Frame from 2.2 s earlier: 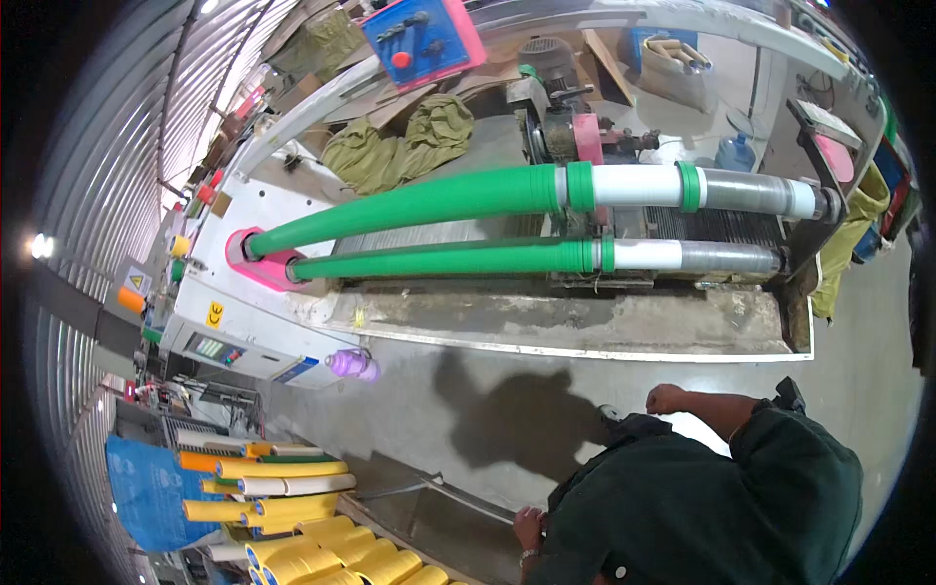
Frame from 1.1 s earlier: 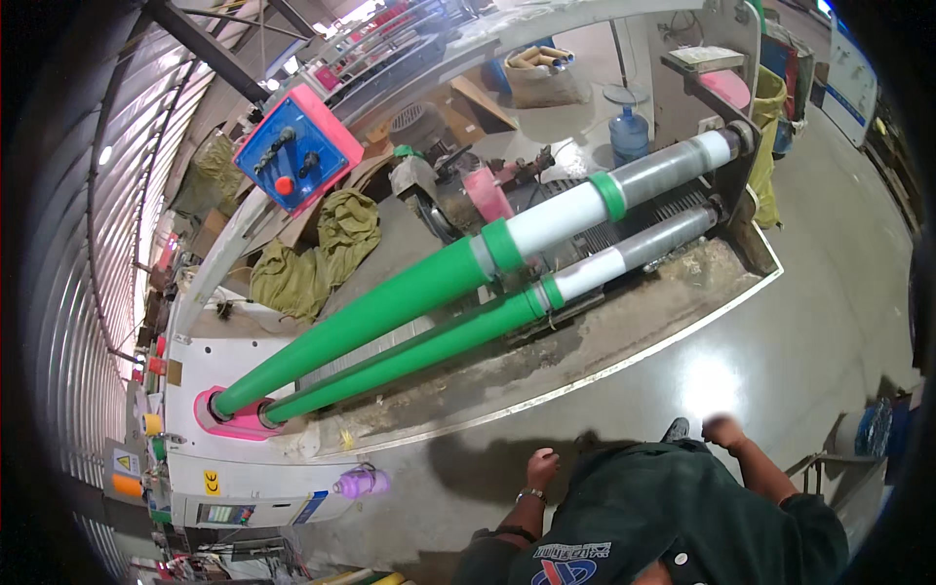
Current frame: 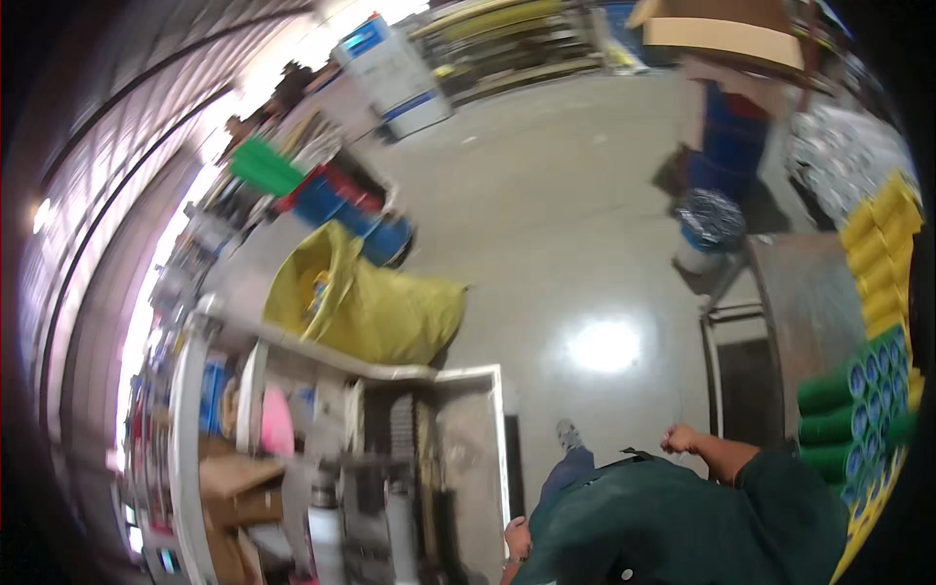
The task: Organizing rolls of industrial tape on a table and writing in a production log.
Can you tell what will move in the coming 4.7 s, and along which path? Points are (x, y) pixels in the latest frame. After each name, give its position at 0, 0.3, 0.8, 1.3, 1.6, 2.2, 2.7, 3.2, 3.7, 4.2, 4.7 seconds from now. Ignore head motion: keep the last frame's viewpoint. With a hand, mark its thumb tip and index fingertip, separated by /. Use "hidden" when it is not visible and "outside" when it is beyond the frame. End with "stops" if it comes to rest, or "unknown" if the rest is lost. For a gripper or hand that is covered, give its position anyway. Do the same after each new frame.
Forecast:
left hand: (529, 523)/(523, 518) (504, 444)/(504, 440) (532, 334)/(528, 329) (549, 276)/(546, 275) (550, 214)/(550, 215) (557, 181)/(554, 182) (557, 140)/(555, 144) (568, 96)/(567, 93) (587, 101)/(587, 104) (602, 87)/(600, 87) (612, 100)/(617, 103)
right hand: (661, 447)/(664, 447) (657, 386)/(659, 389) (680, 380)/(684, 383) (671, 238)/(673, 238) (658, 192)/(662, 195) (641, 139)/(643, 141) (635, 103)/(638, 107) (630, 99)/(633, 102) (641, 97)/(647, 99) (619, 90)/(625, 95) (587, 163)/(590, 168)

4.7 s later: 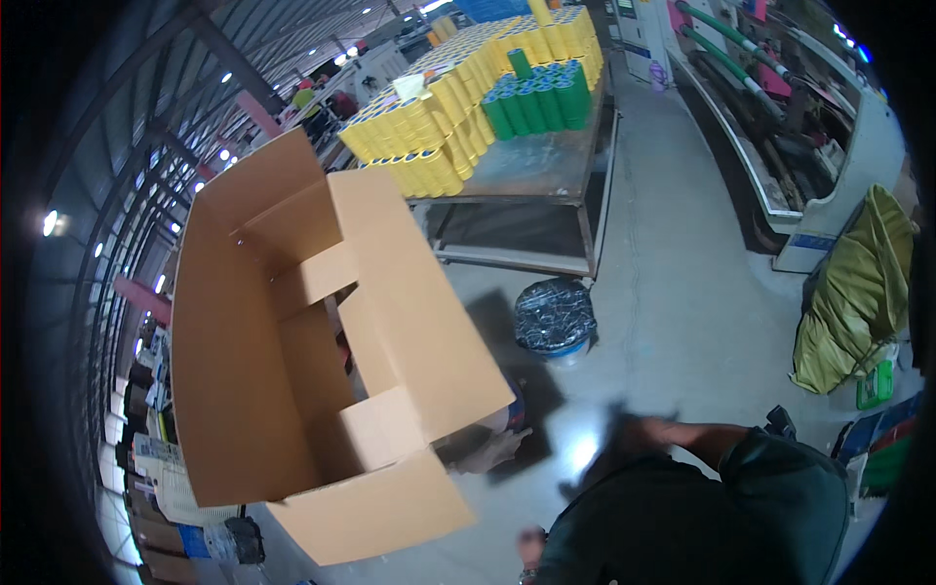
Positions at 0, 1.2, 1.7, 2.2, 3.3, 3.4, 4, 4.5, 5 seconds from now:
left hand: (539, 531)/(532, 526) (559, 469)/(557, 466) (616, 393)/(614, 386) (626, 330)/(622, 337) (689, 305)/(686, 311) (692, 309)/(688, 315) (685, 312)/(682, 319) (682, 313)/(679, 321) (677, 315)/(675, 324)
right hand: (640, 447)/(638, 442) (692, 430)/(691, 431) (739, 400)/(737, 396) (726, 409)/(723, 414) (729, 413)/(724, 416) (729, 415)/(724, 417) stops

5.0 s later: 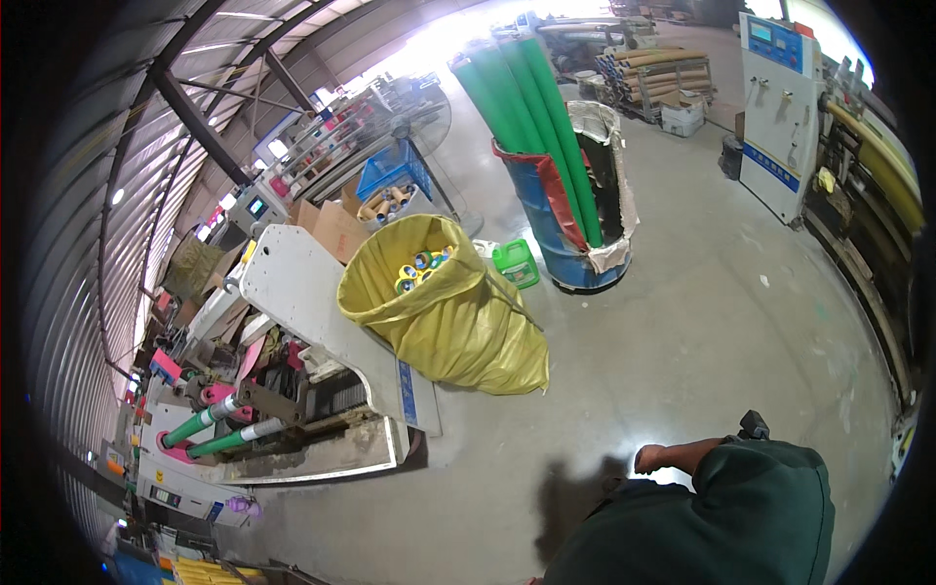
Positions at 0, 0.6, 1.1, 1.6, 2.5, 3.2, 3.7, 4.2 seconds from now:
left hand: (534, 561)/(545, 560) (537, 565)/(548, 563) (536, 569)/(547, 566) (539, 572)/(549, 571) (561, 573)/(554, 572) outside (506, 524)/(509, 525) (532, 456)/(529, 458)
right hand: (634, 472)/(640, 475) (634, 471)/(638, 472) (636, 470)/(641, 472) (636, 471)/(641, 474) (651, 459)/(653, 461) (634, 452)/(637, 453) (638, 451)/(639, 448) (691, 480)/(688, 476)

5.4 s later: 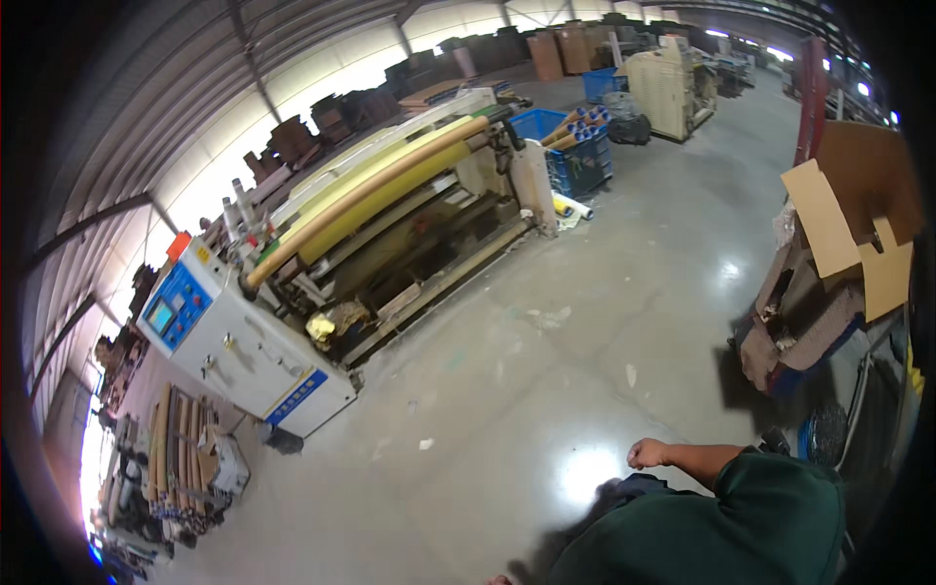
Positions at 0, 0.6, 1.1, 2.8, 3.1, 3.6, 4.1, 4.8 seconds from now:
left hand: (508, 576)/outside (512, 526)/(512, 529) (537, 532)/(532, 535) outside (619, 574)/(624, 571) (641, 577)/(640, 574) outside outside/(672, 582)
right hand: (630, 467)/(629, 466) (620, 399)/(621, 400) (612, 404)/(610, 404) outside outside outside unknown

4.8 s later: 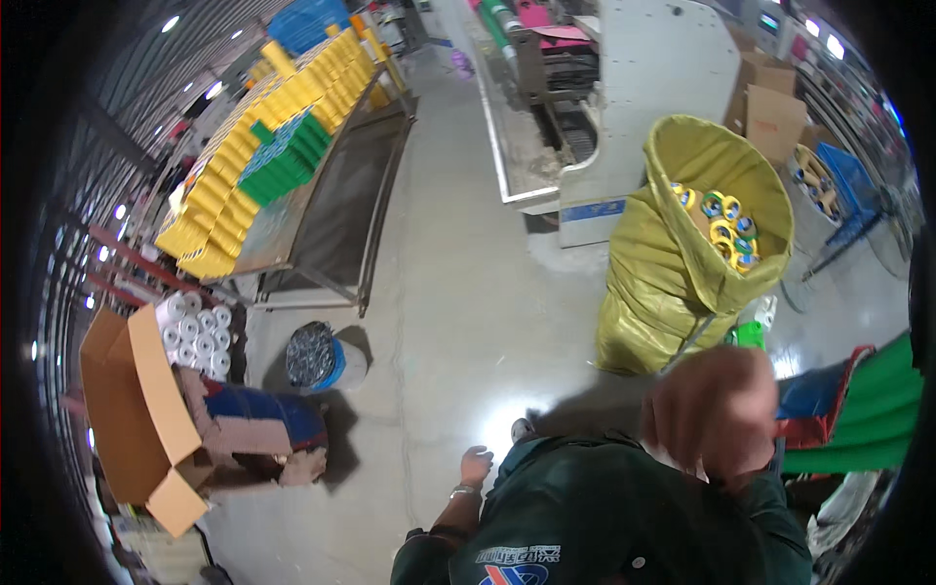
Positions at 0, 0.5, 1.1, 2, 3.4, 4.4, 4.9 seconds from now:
left hand: (490, 452)/(488, 448) (504, 455)/(496, 450) (471, 454)/(468, 448) (408, 368)/(409, 367) (380, 203)/(380, 208) (382, 149)/(384, 149) (383, 165)/(383, 172)
right hand: (721, 488)/(695, 480) (630, 430)/(634, 423) (602, 418)/(603, 415) (559, 309)/(559, 310) (496, 188)/(495, 189) (468, 128)/(469, 131) (481, 122)/(482, 124)

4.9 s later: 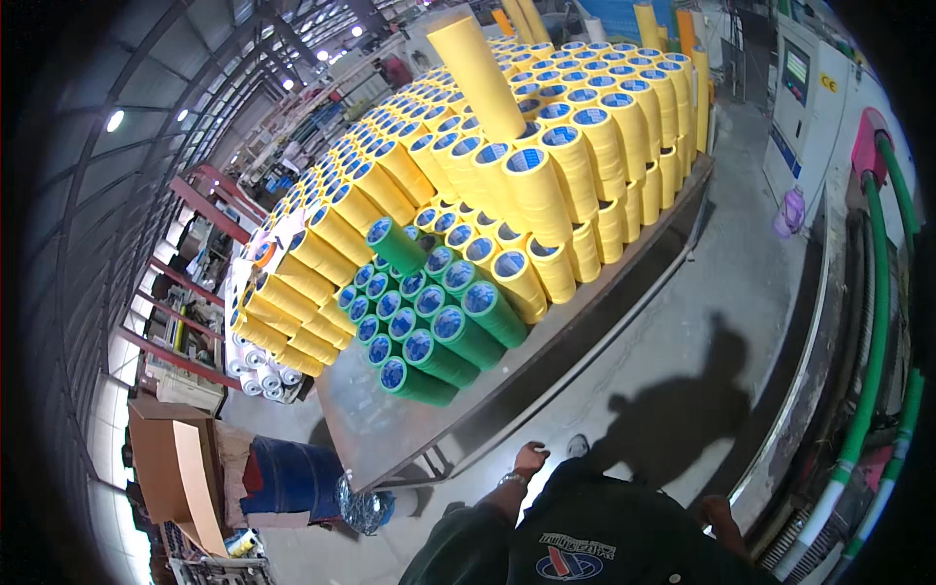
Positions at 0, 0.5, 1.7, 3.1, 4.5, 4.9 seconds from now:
left hand: (549, 452)/(545, 448) (533, 442)/(530, 437) (533, 459)/(529, 458) (533, 453)/(529, 451) (526, 462)/(523, 457) (523, 467)/(518, 458)
right hand: (704, 500)/(703, 499) (669, 459)/(670, 461) (671, 401)/(671, 401) (667, 402)/(670, 403) (666, 414)/(665, 414) (661, 418)/(656, 413)

